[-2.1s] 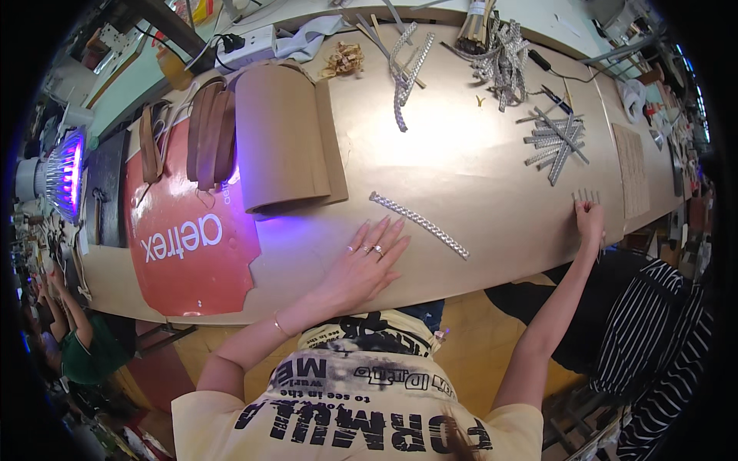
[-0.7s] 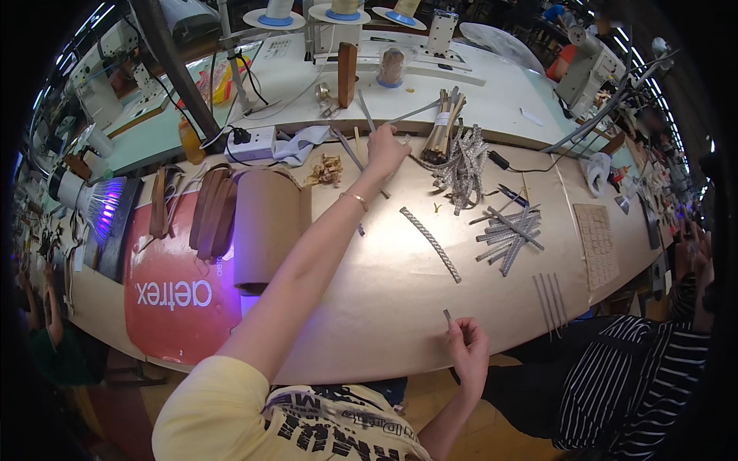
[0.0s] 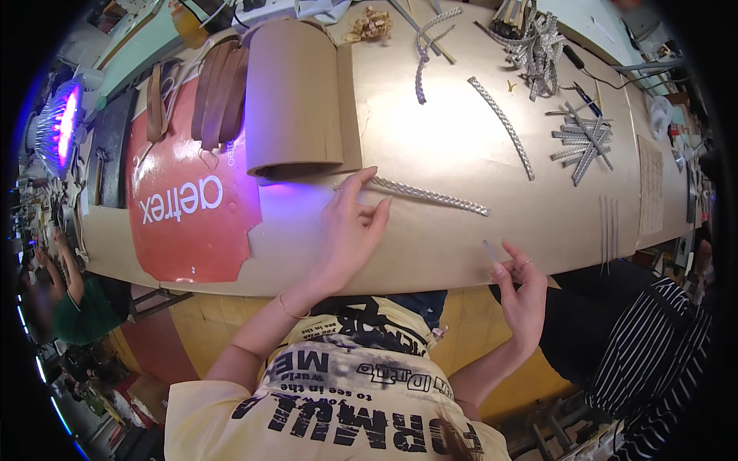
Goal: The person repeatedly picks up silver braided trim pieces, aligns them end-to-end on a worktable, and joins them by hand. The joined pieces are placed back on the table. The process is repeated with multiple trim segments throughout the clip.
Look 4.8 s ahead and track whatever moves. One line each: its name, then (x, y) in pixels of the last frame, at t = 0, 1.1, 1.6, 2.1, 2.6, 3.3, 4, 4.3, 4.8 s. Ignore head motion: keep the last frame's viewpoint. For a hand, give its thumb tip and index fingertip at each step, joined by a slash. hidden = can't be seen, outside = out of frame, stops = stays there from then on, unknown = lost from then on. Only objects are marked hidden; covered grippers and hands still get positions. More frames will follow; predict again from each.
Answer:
silver braided trim piece: (424, 195) (428, 213) (421, 207) (428, 207) (432, 210) (435, 215) stops
flat gray backing strip: (504, 272) (436, 229) (428, 220) (428, 219) (430, 221) (438, 225) stops
left hand: (384, 204)/(373, 177) (381, 246)/(380, 208) unknown
right hand: (498, 261)/(502, 249) (409, 213)/(417, 219) (403, 202)/(408, 208) (404, 201)/(409, 209) (405, 204)/(413, 210) (418, 214)/(425, 222) (417, 211)/(424, 221) (417, 210)/(424, 220) (439, 222)/(447, 232)

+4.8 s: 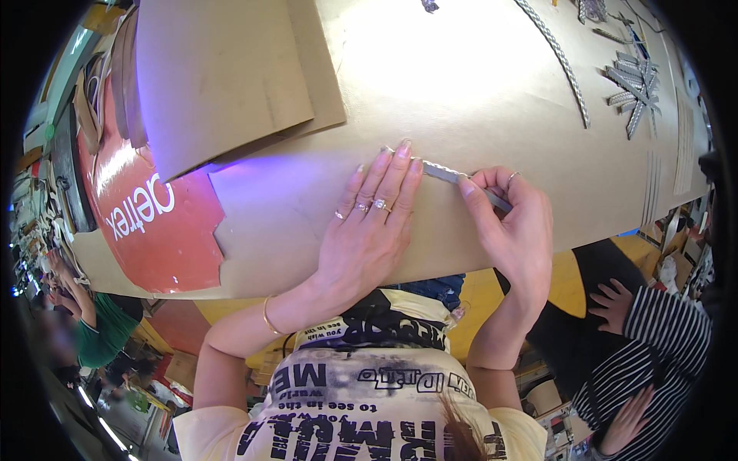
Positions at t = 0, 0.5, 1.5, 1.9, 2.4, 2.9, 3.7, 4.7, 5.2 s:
silver braided trim piece: (465, 176) (468, 177) (472, 178) (476, 175) (471, 174) (469, 175) (466, 174) (435, 173) (432, 173)
flat gray backing strip: (465, 181) (468, 182) (472, 182) (476, 180) (471, 179) (469, 180) (465, 179) (434, 176) (431, 177)
left hand: (397, 219)/(411, 163) (401, 215)/(441, 170) (403, 213)/(451, 177) (407, 215)/(454, 180) (408, 218)/(439, 175) (399, 218)/(415, 162) (414, 208)/(459, 171) (431, 234)/(437, 178) (423, 227)/(450, 180)
right hand: (468, 184)/(478, 194) (473, 190)/(484, 199) (498, 187)/(505, 197) (505, 188)/(505, 197) (502, 186)/(505, 196) (501, 184)/(504, 192) (496, 183)/(503, 191) (486, 185)/(494, 199) (493, 185)/(500, 202)

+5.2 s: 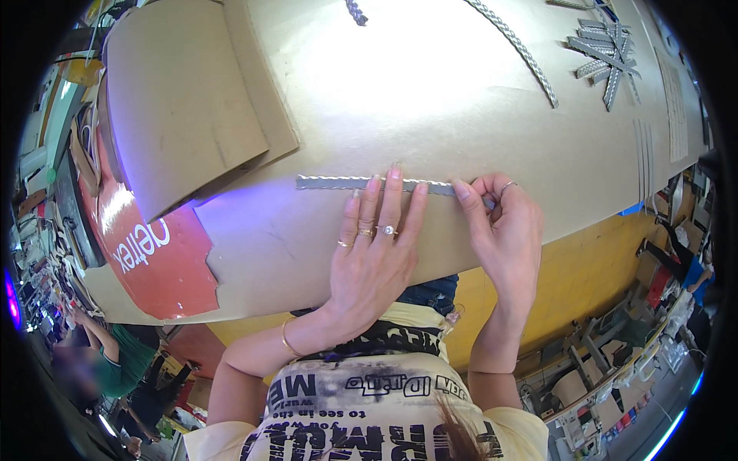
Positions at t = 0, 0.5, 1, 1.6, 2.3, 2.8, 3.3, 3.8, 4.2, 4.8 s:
silver braided trim piece: (398, 182) (401, 182) (398, 184) (397, 184) (398, 185) (398, 183) (387, 180) (529, 132) (634, 61) hidden
flat gray backing strip: (398, 186) (401, 185) (398, 186) (397, 188) (397, 187) (397, 185) (387, 181) (530, 132) (634, 61) hidden
left hand: (400, 235)/(416, 186) (405, 229)/(435, 187) (411, 235)/(437, 188) (413, 233)/(453, 190) (418, 230)/(458, 190) (408, 230)/(421, 183) (324, 220)/(290, 172) (312, 213)/(297, 178) (317, 211)/(309, 181) (325, 215)/(317, 182)
right hand: (461, 184)/(473, 200) (465, 185)/(479, 199) (480, 191)/(485, 202) (479, 192)/(485, 201) (485, 196)/(489, 203) (431, 228)/(455, 185) (443, 205)/(474, 176) (545, 190)/(558, 183) (616, 88)/(634, 92) outside

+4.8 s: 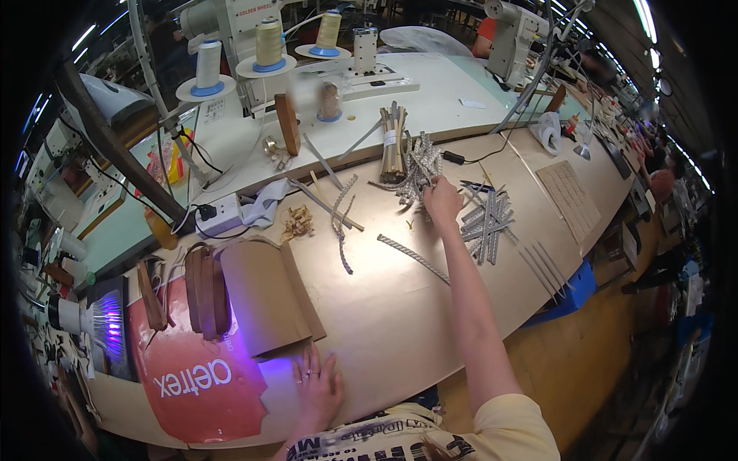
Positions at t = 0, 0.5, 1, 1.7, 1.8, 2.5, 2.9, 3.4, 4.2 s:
silver braided trim piece: (428, 173) (438, 164) (432, 165) (395, 314) (393, 326) (400, 356) (392, 331) (392, 334) (384, 333)
left hand: (337, 376)/(331, 357) (338, 377)/(332, 358) (337, 375)/(331, 356) (377, 375)/(376, 357) (350, 353)/(314, 325) (356, 374)/(362, 361) (375, 367)/(379, 342) (384, 371)/(377, 338) (377, 364)/(368, 331)
right hand: (426, 187)/(435, 182) (444, 161)/(448, 166) (433, 156)/(438, 163) (420, 327)/(413, 324) (424, 341)/(416, 338) (439, 348)/(436, 343) (423, 338)/(412, 331) (485, 290)/(486, 284) (525, 261)/(532, 259)

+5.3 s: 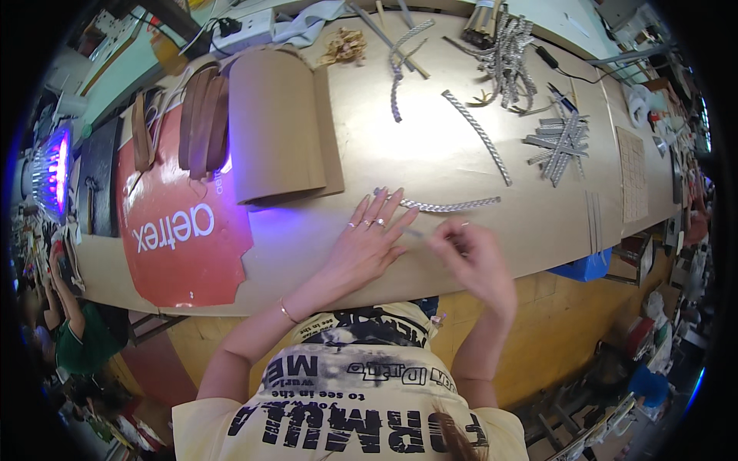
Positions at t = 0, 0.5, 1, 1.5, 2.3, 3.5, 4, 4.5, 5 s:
silver braided trim piece: (439, 209) (444, 210) (445, 210) (438, 209) (439, 210) (433, 210) (432, 211) (431, 211) (413, 212)
flat gray backing strip: (452, 245) (429, 253) (421, 207) (423, 208) (424, 208) (430, 213) (434, 215) (433, 216) (414, 215)
left hand: (404, 247)/(411, 207) (403, 247)/(409, 205) (402, 251)/(404, 211) (388, 243)/(380, 199) (390, 235)/(380, 193) (387, 241)/(391, 203) (385, 238)/(391, 202) (384, 239)/(404, 205) (381, 241)/(389, 205)
right hand: (439, 236)/(444, 240) (395, 240)/(409, 242) (394, 194)/(396, 201) (397, 196)/(401, 204) (396, 195)/(403, 203) (408, 205)/(419, 211) (425, 210)/(433, 218) (425, 209)/(433, 216) (404, 208)/(411, 218)

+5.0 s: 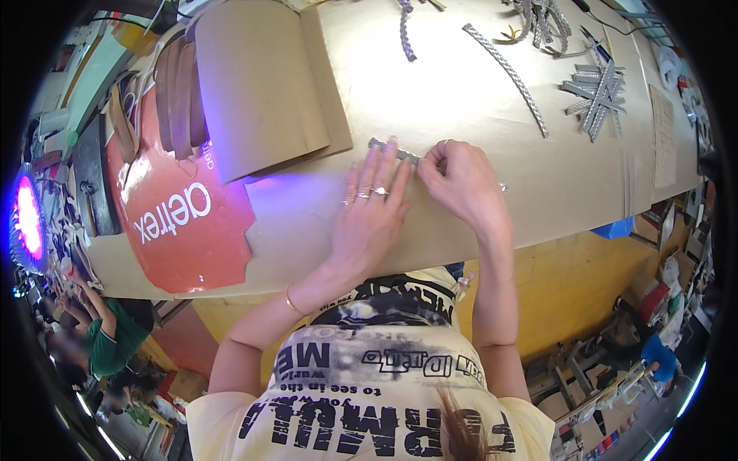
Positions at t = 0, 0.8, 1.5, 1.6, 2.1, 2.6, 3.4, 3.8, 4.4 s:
left hand: (400, 199)/(407, 159) (399, 203)/(413, 160) (400, 201)/(434, 164) (402, 203)/(434, 165) (407, 205)/(442, 169) (409, 202)/(447, 169) (421, 201)/(461, 169) (426, 208)/(461, 171) (437, 208)/(474, 177)
right hand: (425, 162)/(434, 172) (451, 171)/(457, 181) (462, 176)/(467, 183) (465, 177)/(470, 184) (463, 175)/(470, 184) (481, 182)/(483, 189) (487, 184)/(491, 192) (495, 184)/(494, 193) (493, 182)/(497, 192)

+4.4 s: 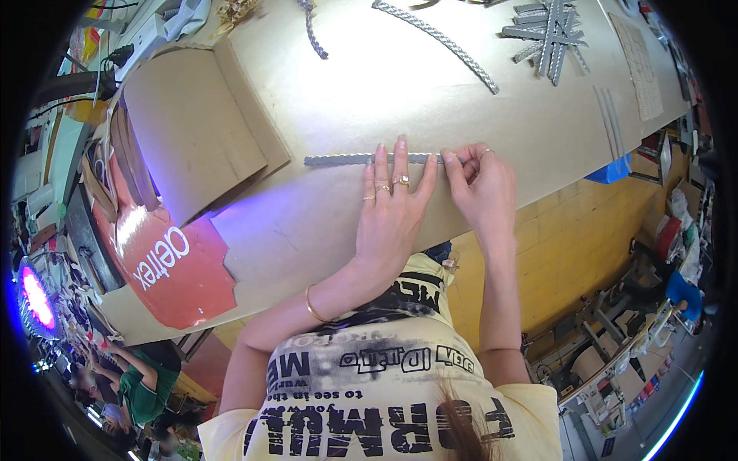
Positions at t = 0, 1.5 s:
left hand: (400, 196)/(430, 155) (381, 196)/(375, 148)
right hand: (451, 155)/(459, 164) (445, 180)/(452, 153)

